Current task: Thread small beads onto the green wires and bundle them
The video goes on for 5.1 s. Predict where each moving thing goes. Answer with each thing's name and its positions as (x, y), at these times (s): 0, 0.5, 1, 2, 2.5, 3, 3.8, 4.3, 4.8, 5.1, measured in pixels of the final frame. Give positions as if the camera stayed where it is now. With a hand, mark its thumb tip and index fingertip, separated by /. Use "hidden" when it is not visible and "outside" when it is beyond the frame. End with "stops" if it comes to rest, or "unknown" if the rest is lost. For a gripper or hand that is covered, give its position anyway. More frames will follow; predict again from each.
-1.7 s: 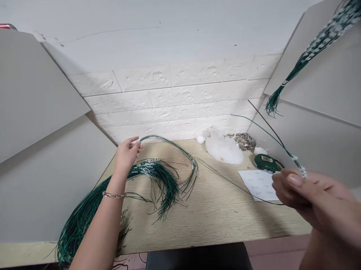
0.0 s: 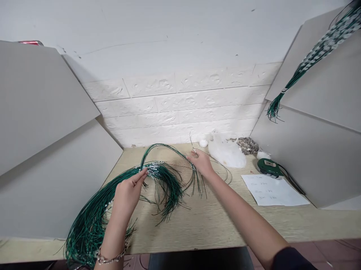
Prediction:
small tied bundle of green beaded wires: (168, 146) (163, 140) (163, 103) (210, 167) (211, 165) stops
pair of loose green beaded wires: (227, 170) (220, 165) (229, 145) (275, 179) (271, 180) (267, 181) (239, 183) (239, 185) stops
left hand: (144, 175)/(146, 169) (136, 183)/(138, 173) (132, 183)/(128, 172) (197, 215)/(191, 194) (197, 208)/(189, 189) (159, 192)/(161, 189) (151, 198)/(154, 197) (158, 250)/(162, 226) unknown
right hand: (188, 157)/(191, 154) (181, 156)/(184, 158) (208, 127)/(213, 131) (253, 139)/(257, 146) unknown

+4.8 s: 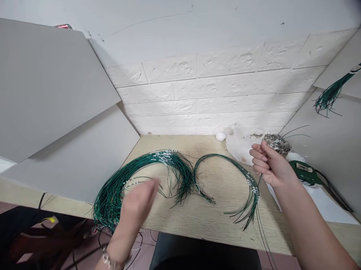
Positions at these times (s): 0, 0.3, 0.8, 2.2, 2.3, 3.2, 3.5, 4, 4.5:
large bundle of green beaded wires: (131, 167) (131, 167) (131, 167) (131, 167) (131, 167) (139, 164) (139, 162) (145, 155) (150, 152)
pair of loose green beaded wires: (259, 184) (257, 184) (258, 185) (255, 187) (256, 186) (257, 186) (256, 184) (254, 183) (252, 182)
few loose green wires with white beads: (130, 184) (130, 184) (129, 185) (130, 161) (136, 151) hidden hidden hidden hidden
right hand: (261, 142)/(254, 148) (257, 143)/(252, 150) (258, 145)/(253, 152) (253, 147)/(248, 153) (254, 147)/(249, 153) (256, 146)/(249, 153) (254, 146)/(248, 153) (250, 148)/(243, 156) (243, 150)/(237, 159)

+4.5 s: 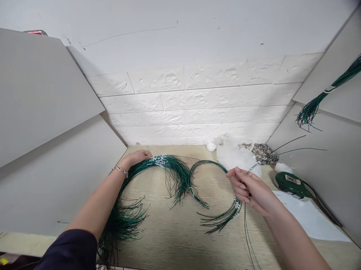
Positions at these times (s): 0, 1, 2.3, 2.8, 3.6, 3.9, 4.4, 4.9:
large bundle of green beaded wires: (135, 168) (137, 168) (135, 169) (133, 171) (123, 173) stops
pair of loose green beaded wires: (245, 206) (239, 208) (222, 204) (203, 193) (207, 163) (207, 170) stops
left hand: (153, 158)/(151, 161) (173, 154)/(172, 154) (172, 165)/(177, 163) (175, 161)/(176, 162) (160, 139)/(164, 149) (163, 140)/(171, 146) (165, 142)/(175, 146) (164, 142)/(174, 142)
right hand: (234, 167)/(228, 177) (226, 166)/(221, 175) (201, 165)/(194, 172) (187, 148)/(181, 159) (201, 157)/(201, 148) (166, 152)/(166, 152) (164, 154)/(165, 156) (166, 151)/(167, 155)

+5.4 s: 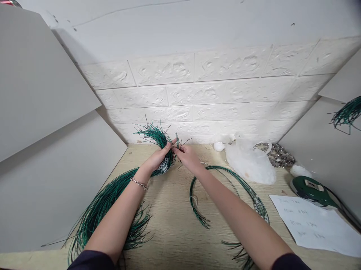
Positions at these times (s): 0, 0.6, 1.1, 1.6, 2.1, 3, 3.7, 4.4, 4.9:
left hand: (171, 142)/(178, 139) (174, 143)/(177, 137) (176, 144)/(179, 137) (176, 144)/(180, 143) (173, 142)/(174, 149) (172, 142)/(170, 149) (173, 145)/(171, 152) stops
right hand: (173, 148)/(170, 152) (175, 146)/(173, 152) (176, 145)/(173, 148) (179, 144)/(175, 146) (178, 148)/(177, 151) (198, 172)/(183, 170) (178, 209)/(177, 211) (177, 183)/(179, 185) (168, 214)/(172, 212)

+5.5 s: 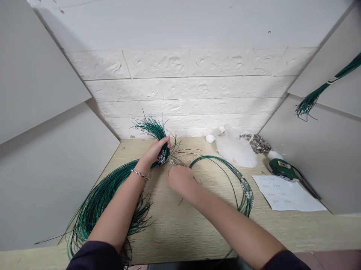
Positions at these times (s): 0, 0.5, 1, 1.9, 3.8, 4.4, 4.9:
large bundle of green beaded wires: (121, 173) (121, 172) (123, 171) (124, 170) (135, 171) (133, 171) (133, 170)
left hand: (170, 138)/(168, 145) (169, 136)/(167, 143) (168, 136)/(167, 143) (170, 137)/(169, 144) (186, 143)/(186, 142) (170, 127)/(177, 142) (174, 131)/(178, 140)
right hand: (169, 173)/(172, 175) (172, 163)/(173, 152) (174, 148)/(180, 142) (173, 145)/(171, 142) (178, 129)/(176, 132) (182, 158)/(188, 158) (175, 146)/(177, 150)

